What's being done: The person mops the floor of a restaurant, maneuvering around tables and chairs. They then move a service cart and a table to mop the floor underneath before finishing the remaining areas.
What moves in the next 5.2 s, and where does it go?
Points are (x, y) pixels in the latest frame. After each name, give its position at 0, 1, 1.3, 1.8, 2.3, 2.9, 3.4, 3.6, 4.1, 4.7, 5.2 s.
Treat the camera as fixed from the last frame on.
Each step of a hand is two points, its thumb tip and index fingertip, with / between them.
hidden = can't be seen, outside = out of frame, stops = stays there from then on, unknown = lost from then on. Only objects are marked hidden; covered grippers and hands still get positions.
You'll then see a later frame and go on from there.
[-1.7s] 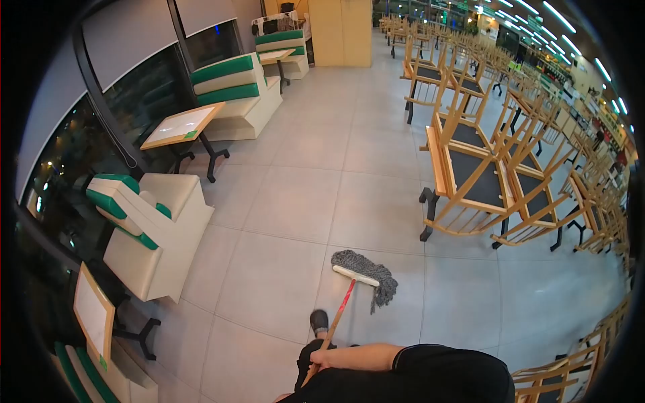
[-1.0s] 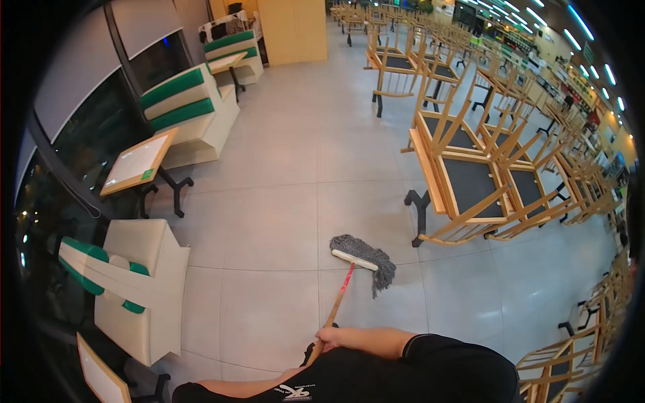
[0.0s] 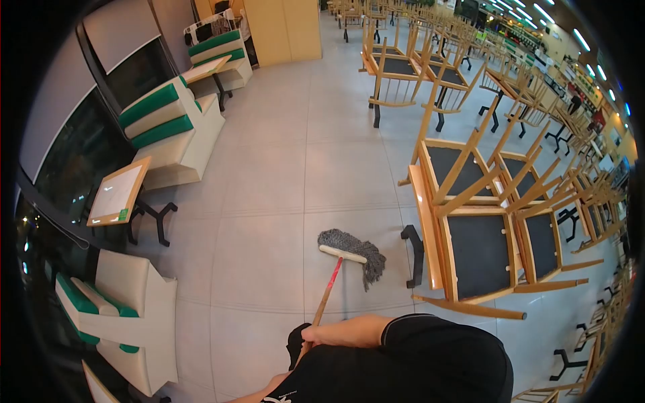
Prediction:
gray string mop with wooden handle: (331, 285) (328, 175) (338, 152) (354, 130) (369, 111) (382, 101) (410, 98) (417, 97) (436, 96) (451, 100) (476, 114)
left hand: (292, 374)/(299, 370) (272, 214)/(276, 220) (285, 169)/(289, 174) (304, 132)/(303, 139) (319, 108)/(317, 112) (339, 84)/(335, 89) (376, 76)/(372, 80) (387, 74)/(382, 77) (408, 74)/(406, 78) (420, 80)/(419, 82) (443, 91)/(442, 94)
right hand: (301, 336)/(299, 339) (290, 209)/(289, 214) (299, 182)/(297, 187) (314, 152)/(311, 156) (335, 115)/(332, 118) (345, 107)/(341, 109) (378, 101)/(375, 105) (385, 101)/(382, 103) (409, 98)/(407, 99) (425, 97)/(422, 98) (452, 103)/(449, 103)

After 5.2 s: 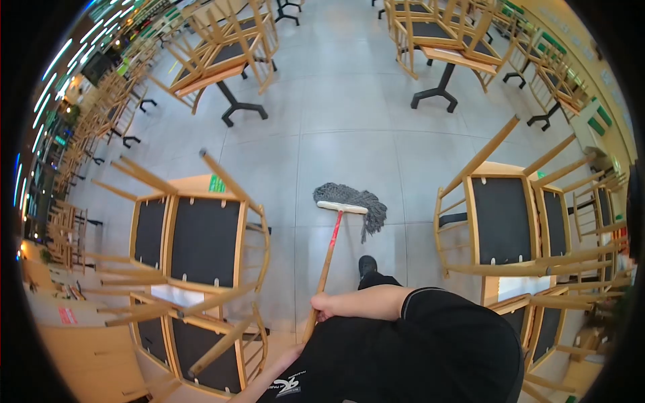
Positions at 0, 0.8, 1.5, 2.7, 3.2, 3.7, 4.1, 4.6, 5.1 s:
gray string mop with wooden handle: (334, 240) (333, 150) (333, 84) (330, 31) (333, 20) (335, 10) (332, 6) outside outside
left hand: (309, 347)/(317, 349) (312, 246)/(320, 248) (314, 120)/(320, 126) (313, 45)/(318, 47) (322, 17)/(324, 20) (330, 7)/(333, 10) (328, 5)/(330, 7) outside outside
right hand: (311, 302)/(309, 307) (312, 205)/(313, 213) (315, 123)/(316, 128) (316, 45)/(317, 47) (320, 36)/(321, 38) (326, 23)/(329, 25) (325, 16)/(327, 18) (326, 1)/(325, 1) outside/(330, 0)

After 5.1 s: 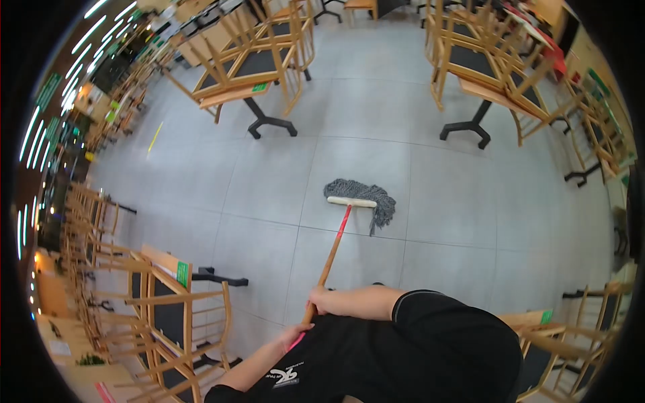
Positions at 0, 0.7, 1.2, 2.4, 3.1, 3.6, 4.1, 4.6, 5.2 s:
gray string mop with wooden handle: (341, 233) (343, 134) (346, 98) (355, 39) (359, 27) (369, 17) (375, 9) (385, 4) outside
left hand: (312, 325)/(319, 327) (327, 191)/(332, 198) (331, 138)/(335, 143) (340, 46)/(343, 49) (330, 28)/(332, 29) (340, 13)/(340, 14) (350, 5)/(350, 6) outside outside
right hand: (313, 292)/(309, 296) (326, 178)/(323, 187) (330, 135)/(327, 143) (340, 58)/(338, 63) (338, 37)/(334, 40) (348, 22)/(343, 23) (359, 14)/(353, 14) (371, 10)/(367, 10) outside

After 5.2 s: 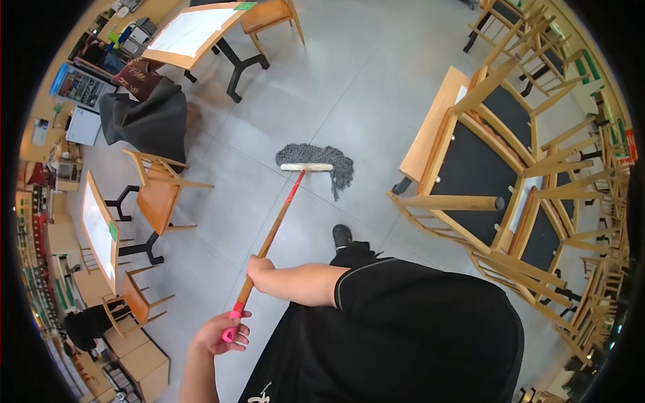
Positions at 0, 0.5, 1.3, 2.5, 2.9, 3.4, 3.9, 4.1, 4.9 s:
gray string mop with wooden handle: (287, 203) (274, 169) (294, 91) (390, 19) (402, 4) outside outside outside outside
left hand: (242, 318)/(249, 314) (203, 282)/(203, 278) (220, 150)/(218, 150) (384, 48)/(382, 48) (405, 22)/(403, 23) (426, 16)/(426, 16) (435, 1)/(434, 2) outside/(435, 0) outside
right hand: (254, 256)/(250, 270) (225, 233)/(222, 241) (254, 131)/(248, 134) (379, 45)/(376, 49) (399, 26)/(396, 28) (416, 16)/(415, 16) (422, 3)/(422, 2) (422, 3)/(422, 3) outside

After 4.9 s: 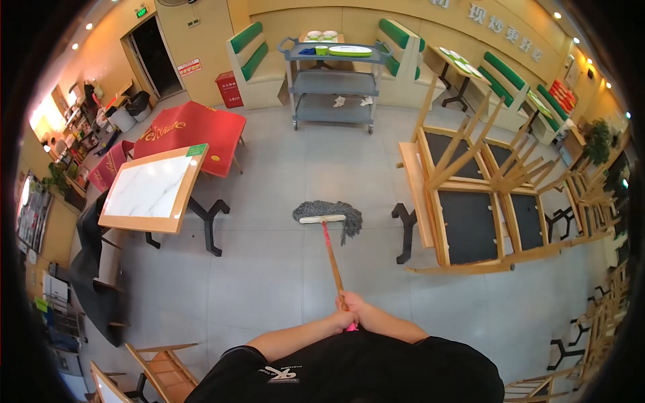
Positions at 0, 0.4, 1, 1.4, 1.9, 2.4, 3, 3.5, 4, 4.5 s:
gray string mop with wooden handle: (330, 246) (332, 195) (322, 152) (303, 138) (299, 124) (309, 103) (320, 97) (351, 91) (383, 93) (399, 91)
left hand: (358, 317)/(357, 314) (351, 240)/(349, 240) (310, 182)/(308, 185) (271, 165)/(269, 168) (255, 141)/(253, 147) (257, 95)/(254, 98) (271, 86)/(266, 89) (311, 85)/(310, 89) (342, 85)/(339, 85) (366, 77)/(366, 79)
right hand: (339, 290)/(338, 298) (329, 229)/(328, 235) (302, 186)/(299, 189) (284, 170)/(278, 171) (273, 149)/(268, 149) (276, 114)/(270, 113) (288, 106)/(282, 110) (325, 103)/(321, 103) (354, 94)/(350, 94) (370, 92)/(367, 92)

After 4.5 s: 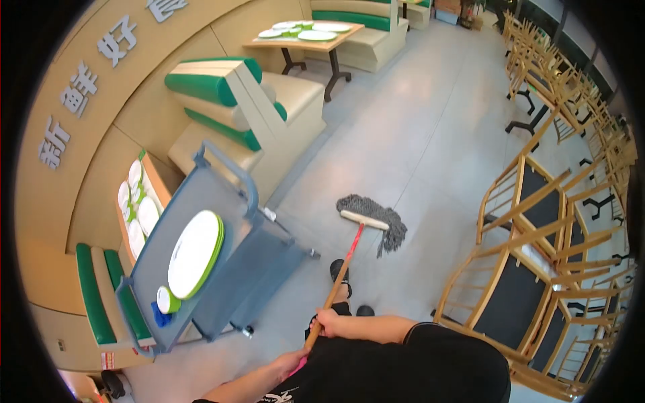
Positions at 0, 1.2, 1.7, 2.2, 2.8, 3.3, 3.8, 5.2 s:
gray string mop with wooden handle: (352, 251) (373, 127) (394, 92) (397, 75) (394, 57) (397, 50) (381, 41) (359, 30)
left hand: (309, 347)/(316, 353) (332, 161)/(339, 167) (366, 111)/(371, 115) (370, 81)/(374, 86) (365, 57)/(368, 59) (362, 42)/(363, 43) (354, 30)/(357, 35) (336, 25)/(337, 26)
right hand: (317, 308)/(315, 316) (340, 166)/(336, 170) (368, 123)/(365, 125) (373, 98)/(369, 101) (373, 73)/(369, 74) (373, 66)/(367, 67) (370, 54)/(364, 56) (346, 48)/(346, 49)

